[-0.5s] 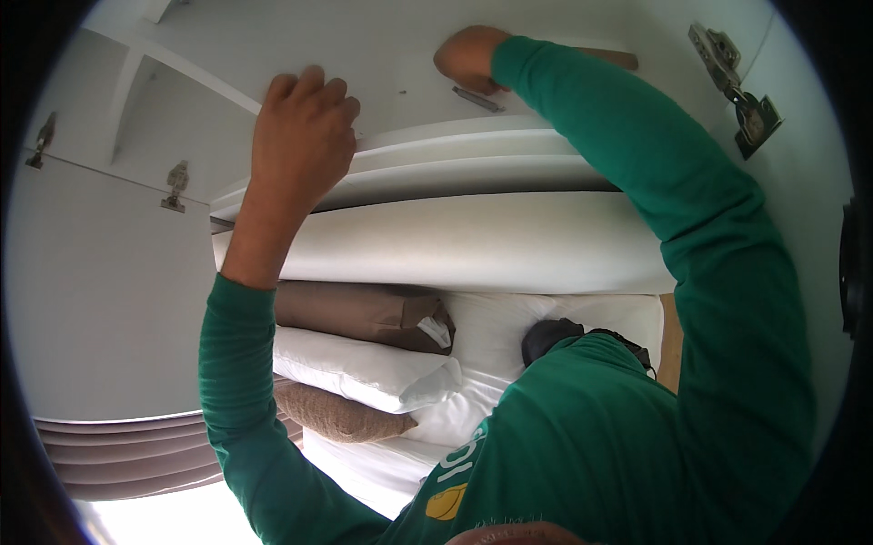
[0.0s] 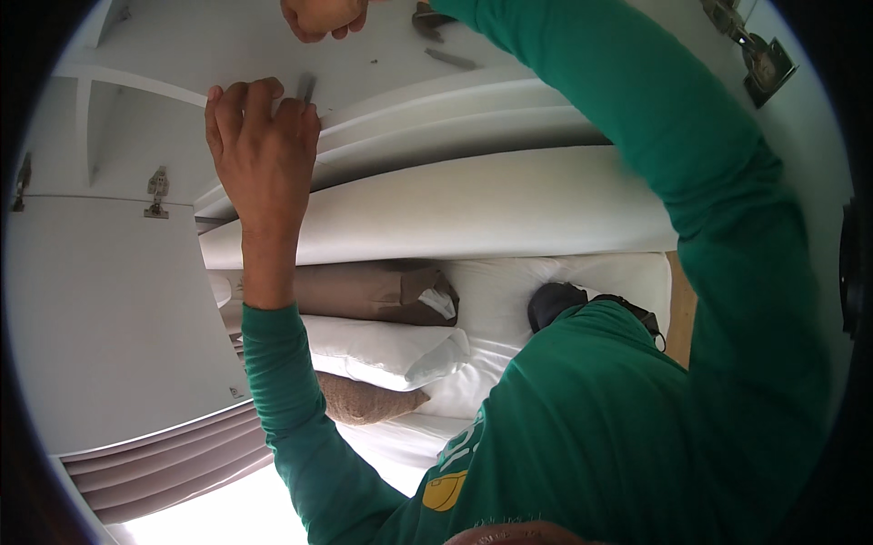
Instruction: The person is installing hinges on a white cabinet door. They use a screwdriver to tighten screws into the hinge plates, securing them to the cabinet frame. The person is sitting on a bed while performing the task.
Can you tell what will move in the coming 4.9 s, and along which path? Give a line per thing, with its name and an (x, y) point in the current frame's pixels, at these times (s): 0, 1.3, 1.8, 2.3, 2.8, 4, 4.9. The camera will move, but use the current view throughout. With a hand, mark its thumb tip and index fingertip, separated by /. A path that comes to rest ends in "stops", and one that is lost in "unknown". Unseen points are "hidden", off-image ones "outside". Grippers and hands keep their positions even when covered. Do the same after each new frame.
gray cabinet push latch: (306, 91) hidden hidden hidden hidden hidden (343, 76)
left hand: (331, 72)/(320, 70) (340, 61)/(340, 40) (351, 26)/(345, 27) (343, 27)/(349, 29) (342, 27)/(344, 29) (351, 23)/(347, 27) (329, 59)/(327, 37)
right hand: outside (358, 23)/(353, 21) (367, 25)/(369, 24) (541, 4)/outside outside outside (564, 15)/outside

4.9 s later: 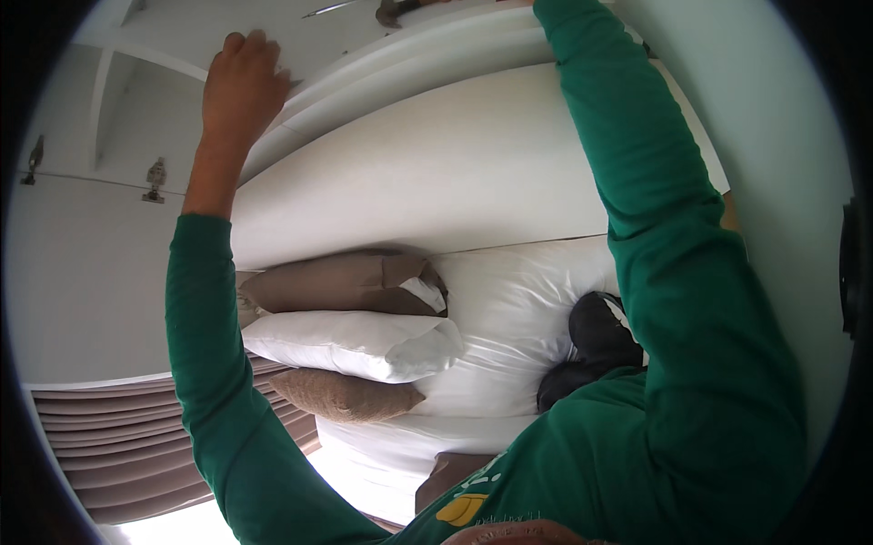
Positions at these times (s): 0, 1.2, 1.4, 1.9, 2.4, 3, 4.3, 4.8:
screwdriver with black and orange handle: (341, 5) (334, 39) (319, 50) (326, 50) (326, 53) (325, 54) (333, 30) (354, 11)
gray cabinet push latch: (291, 84) (279, 77) (280, 76) (282, 74) (281, 74) (283, 74) (280, 73) (274, 72)
left hand: (278, 72)/(275, 55) (275, 82)/(268, 77) (273, 83)/(267, 75) (273, 82)/(264, 79) (272, 85)/(261, 79) (273, 81)/(263, 79) (274, 91)/(271, 79) (270, 95)/(273, 77)
right hand: outside outside outside (409, 1)/outside (408, 6)/outside (405, 6)/outside (395, 6)/(399, 3) outside

